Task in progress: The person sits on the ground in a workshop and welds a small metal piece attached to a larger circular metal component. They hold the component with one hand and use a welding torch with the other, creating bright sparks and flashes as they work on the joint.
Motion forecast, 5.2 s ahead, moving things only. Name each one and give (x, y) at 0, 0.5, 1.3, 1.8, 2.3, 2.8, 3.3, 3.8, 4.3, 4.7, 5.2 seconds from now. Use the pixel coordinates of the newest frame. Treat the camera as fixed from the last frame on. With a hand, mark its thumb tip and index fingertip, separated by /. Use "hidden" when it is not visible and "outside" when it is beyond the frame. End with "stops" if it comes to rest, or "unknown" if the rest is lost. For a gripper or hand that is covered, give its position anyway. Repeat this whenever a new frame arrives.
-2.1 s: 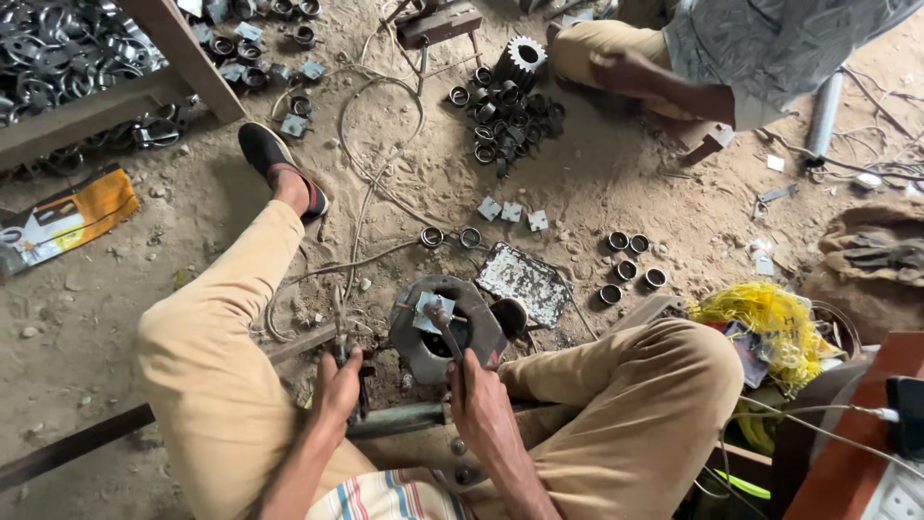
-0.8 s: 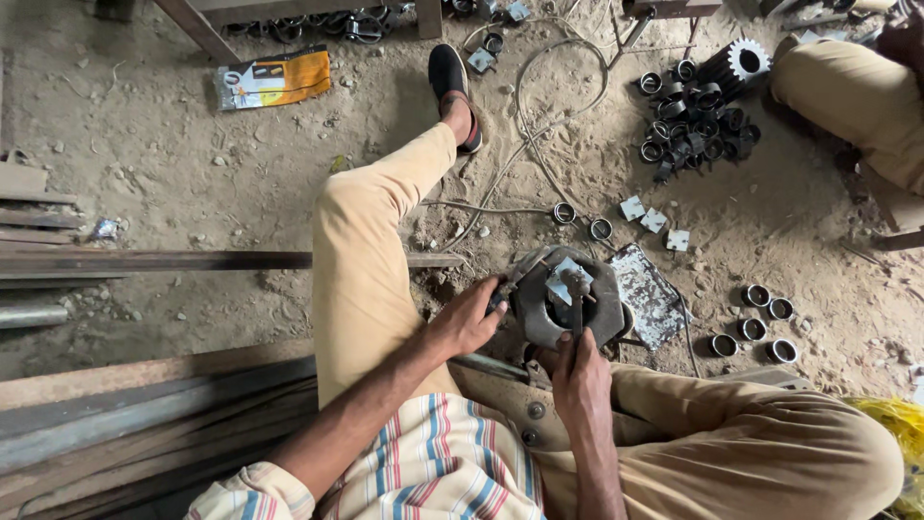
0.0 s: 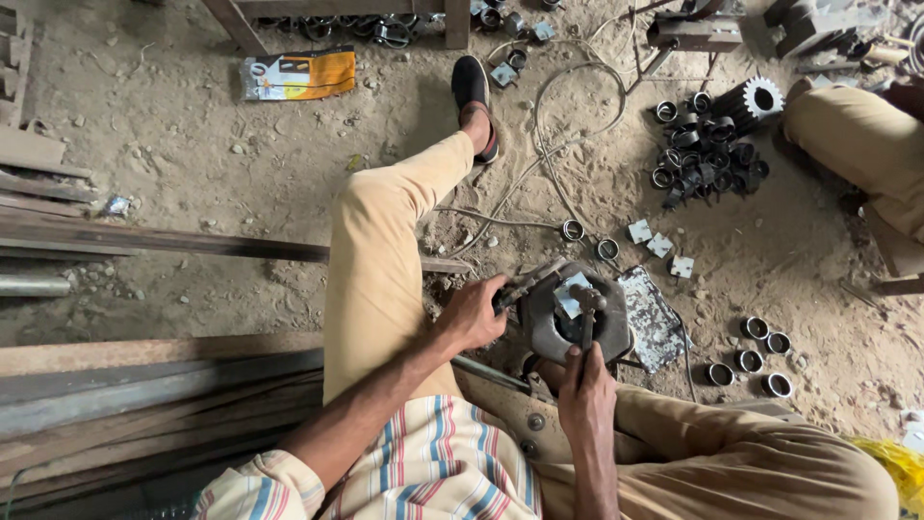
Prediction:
small hammer: (588, 321) (591, 319) (556, 322) (556, 323) (574, 318) (588, 306) (626, 314) (635, 315) (614, 309) (579, 299) (584, 321)
metal pliers: (525, 283) (517, 280) (482, 296) (482, 293) (506, 287) (513, 289) (516, 289) stops
small square metal plate: (575, 295) (566, 283) (550, 283) (549, 283) (559, 281) (562, 285) (565, 285) stops
left hand: (506, 311)/(505, 280) (504, 302)/(495, 270) (485, 309)/(476, 276) (486, 316)/(473, 291) (501, 310)/(488, 304) (503, 315)/(491, 309) stops
right hand: (576, 349)/(585, 344) (575, 353)/(592, 342) (547, 352)/(552, 357) (548, 349)/(555, 355) (575, 351)/(589, 336) (591, 347)/(601, 319) (617, 353)/(633, 324) (618, 357)/(641, 329) (604, 352)/(623, 321) (582, 346)/(591, 310) (593, 378)/(597, 330)

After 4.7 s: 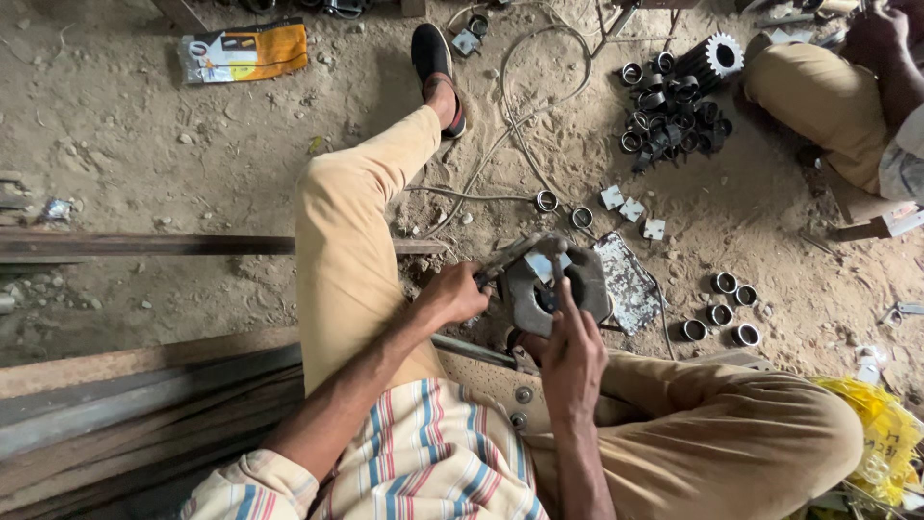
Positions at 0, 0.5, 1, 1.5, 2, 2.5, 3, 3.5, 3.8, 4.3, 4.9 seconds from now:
small hammer: (557, 270) (565, 291) (572, 283) (589, 286) (559, 289) (573, 286) (570, 289) (581, 290) (565, 289) stops
right hand: (564, 316)/(570, 280) (576, 346)/(578, 299) (574, 334)/(586, 295) (582, 336)/(604, 304) (559, 329)/(567, 305) (567, 328)/(577, 308) (565, 325)/(570, 309) (570, 327)/(577, 313) (560, 324)/(571, 312) (553, 323)/(560, 320) (560, 322)/(567, 311)

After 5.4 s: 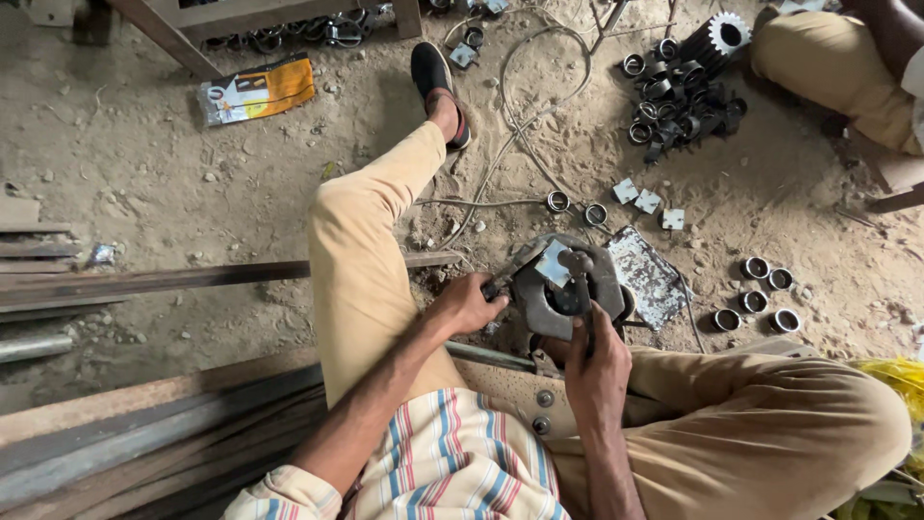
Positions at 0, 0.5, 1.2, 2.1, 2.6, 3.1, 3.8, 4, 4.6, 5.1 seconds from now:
small hammer: (582, 287) (589, 286) (560, 296) (591, 286) (599, 287) (595, 285) (591, 284) (592, 284) (591, 285) (567, 295)
metal pliers: (513, 270) (522, 264) (490, 281) (530, 265) (538, 267) (533, 266) (531, 267) (531, 267) (531, 266) (498, 278)
left hand: (506, 300)/(493, 292) (514, 292)/(505, 280) (488, 302)/(480, 284) (517, 293)/(507, 285) (522, 294)/(509, 291) (520, 293)/(503, 290) (516, 292)/(503, 291) (517, 292)/(501, 292) (516, 292)/(501, 291) (494, 300)/(479, 288)
right hand: (582, 321)/(588, 302) (582, 319)/(590, 313) (557, 330)/(564, 315) (582, 318)/(584, 309) (590, 317)/(591, 316) (585, 317)/(588, 312) (586, 316)/(584, 312) (585, 315)/(585, 313) (585, 315)/(585, 314) (560, 327)/(566, 321)

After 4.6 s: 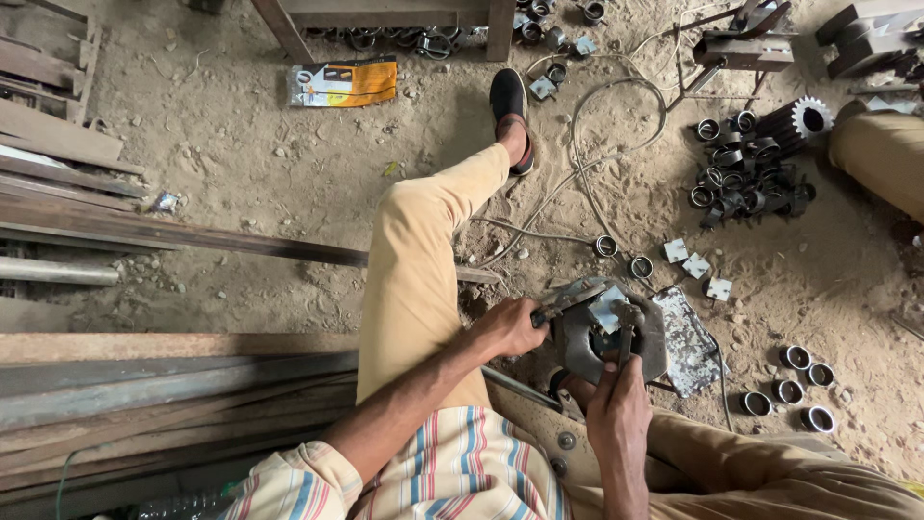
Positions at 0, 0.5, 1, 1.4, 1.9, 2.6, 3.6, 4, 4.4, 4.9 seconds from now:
small hammer: (625, 337) (600, 341) (590, 339) (618, 333) (625, 335) (640, 352) (619, 321) (620, 314) (612, 321) (619, 332)
metal pliers: (564, 303) (529, 308) (517, 305) (555, 302) (564, 301) (545, 302) (548, 298) (552, 298) stops
left hand: (544, 326)/(529, 321) (521, 329)/(507, 313) (510, 325)/(498, 314) (538, 326)/(521, 319) (547, 323)/(537, 315) (529, 335)/(520, 323) (530, 331)/(517, 323) (535, 331)/(524, 317) stops
right hand: (613, 366)/(612, 365) (587, 372)/(594, 367) (578, 372)/(587, 369) (601, 361)/(606, 364) (607, 363)/(614, 366) (632, 371)/(650, 348) (619, 368)/(633, 329) (621, 362)/(632, 324) (616, 368)/(626, 330) (621, 381)/(631, 343)

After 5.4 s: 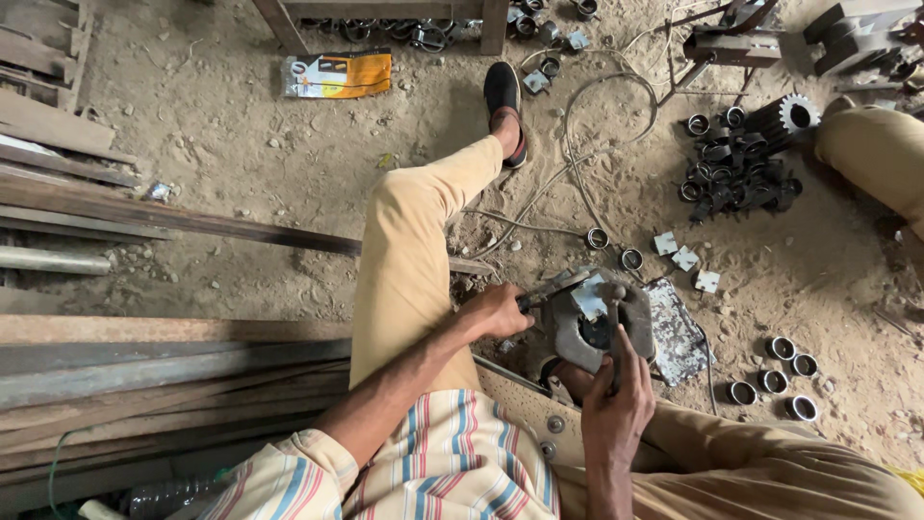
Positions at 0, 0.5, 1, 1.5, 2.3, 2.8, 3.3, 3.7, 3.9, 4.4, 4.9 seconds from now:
small hammer: (614, 316) (602, 311) (608, 311) (596, 307) (605, 306) stops
right hand: (613, 360)/(623, 328) (604, 357)/(613, 323) (606, 355)/(617, 323) (598, 353)/(606, 317) (605, 351)/(613, 312) stops

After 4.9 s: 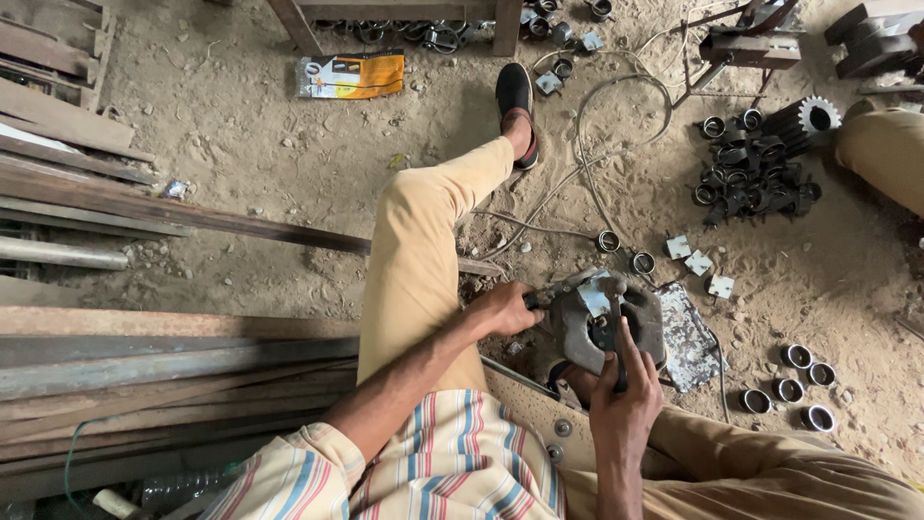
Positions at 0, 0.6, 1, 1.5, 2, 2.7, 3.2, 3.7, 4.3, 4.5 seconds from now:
small hammer: (615, 309) (616, 314) (617, 313) (607, 308) (622, 316) (604, 329) (623, 326) (601, 320) (620, 318) (620, 318)
right hand: (615, 357)/(625, 319) (616, 360)/(626, 325) (616, 359)/(626, 323) (615, 356)/(624, 325) (618, 354)/(636, 323) (613, 374)/(619, 335) (621, 378)/(632, 340) (610, 369)/(614, 331) (620, 366)/(631, 332) (620, 364)/(632, 330)

